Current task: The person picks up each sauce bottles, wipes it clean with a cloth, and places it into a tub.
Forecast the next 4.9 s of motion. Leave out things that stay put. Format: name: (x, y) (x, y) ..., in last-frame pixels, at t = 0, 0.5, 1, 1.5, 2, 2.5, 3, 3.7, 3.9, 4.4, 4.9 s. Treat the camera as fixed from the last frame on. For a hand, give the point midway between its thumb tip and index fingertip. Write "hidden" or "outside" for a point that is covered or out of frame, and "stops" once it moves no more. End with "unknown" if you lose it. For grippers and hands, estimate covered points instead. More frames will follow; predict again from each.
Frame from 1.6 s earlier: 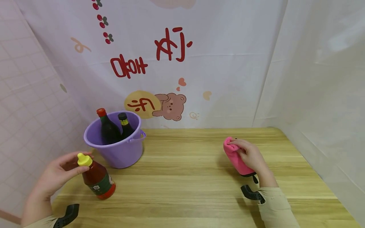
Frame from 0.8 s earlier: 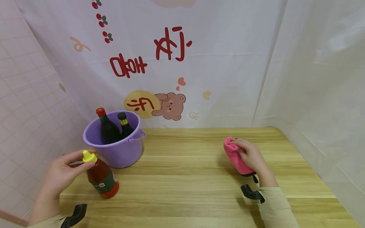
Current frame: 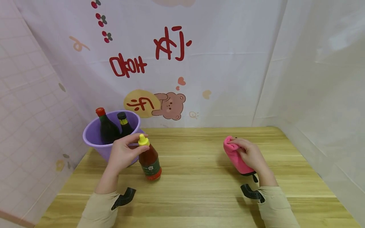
red sauce bottle with yellow cap: (149, 160) (179, 155) (191, 152) (195, 154) stops
pink cloth: (236, 158) (235, 157) (235, 157) (234, 157) (230, 156) (216, 151) (211, 154) (211, 162) (211, 164) (212, 171) (212, 174)
left hand: (147, 142) (182, 138) (196, 136) (200, 136) stops
right hand: (235, 146) (235, 147) (234, 146) (233, 147) (229, 145) (215, 141) (208, 145) (209, 156) (209, 158) (208, 163) (208, 166)

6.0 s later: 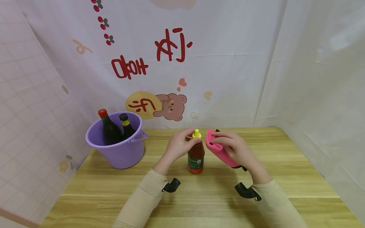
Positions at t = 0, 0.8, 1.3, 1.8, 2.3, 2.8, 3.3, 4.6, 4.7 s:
pink cloth: (220, 151) (212, 155) (212, 162) (214, 167) (214, 171) (214, 175) (216, 175) (210, 148) (209, 149)
right hand: (217, 145) (208, 148) (210, 156) (211, 161) (210, 165) (207, 171) (212, 169) (208, 140) (207, 141)

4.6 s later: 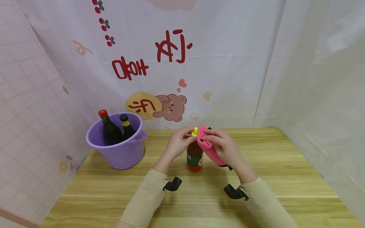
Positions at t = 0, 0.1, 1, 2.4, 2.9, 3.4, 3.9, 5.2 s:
pink cloth: (210, 148) (209, 149) (210, 162) (211, 175) (218, 156) (210, 152) (210, 158) (211, 174)
right hand: (208, 141) (207, 142) (207, 157) (206, 170) (215, 149) (207, 145) (208, 151) (207, 168)

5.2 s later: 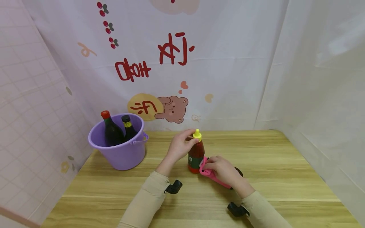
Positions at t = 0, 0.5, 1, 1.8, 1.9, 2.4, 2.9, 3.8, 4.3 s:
pink cloth: (212, 175) (213, 176) (222, 171) (222, 160) (221, 158) (213, 151) (213, 160) (213, 170) (213, 174)
right hand: (208, 169) (209, 171) (218, 163) (221, 152) (220, 150) (210, 144) (210, 152) (210, 163) (208, 169)

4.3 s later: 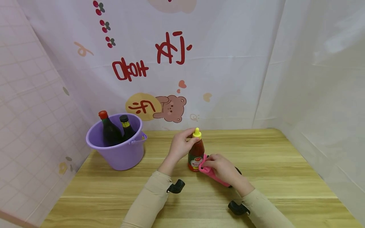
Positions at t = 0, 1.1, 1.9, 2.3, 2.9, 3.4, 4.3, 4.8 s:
pink cloth: (212, 174) (214, 149) (211, 154) (212, 159) (213, 165) (212, 171) (216, 172) (229, 164)
right hand: (207, 168) (212, 141) (208, 146) (209, 151) (210, 157) (208, 165) (212, 166) (226, 154)

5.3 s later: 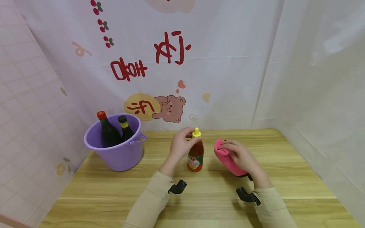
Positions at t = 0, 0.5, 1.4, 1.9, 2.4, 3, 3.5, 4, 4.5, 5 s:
pink cloth: (227, 160) (215, 148) (212, 161) (213, 168) (212, 171) (217, 170) (215, 150) (212, 154) (213, 162) (213, 169)
right hand: (226, 151) (213, 140) (209, 154) (209, 161) (208, 166) (213, 164) (212, 143) (209, 146) (211, 155) (210, 163)

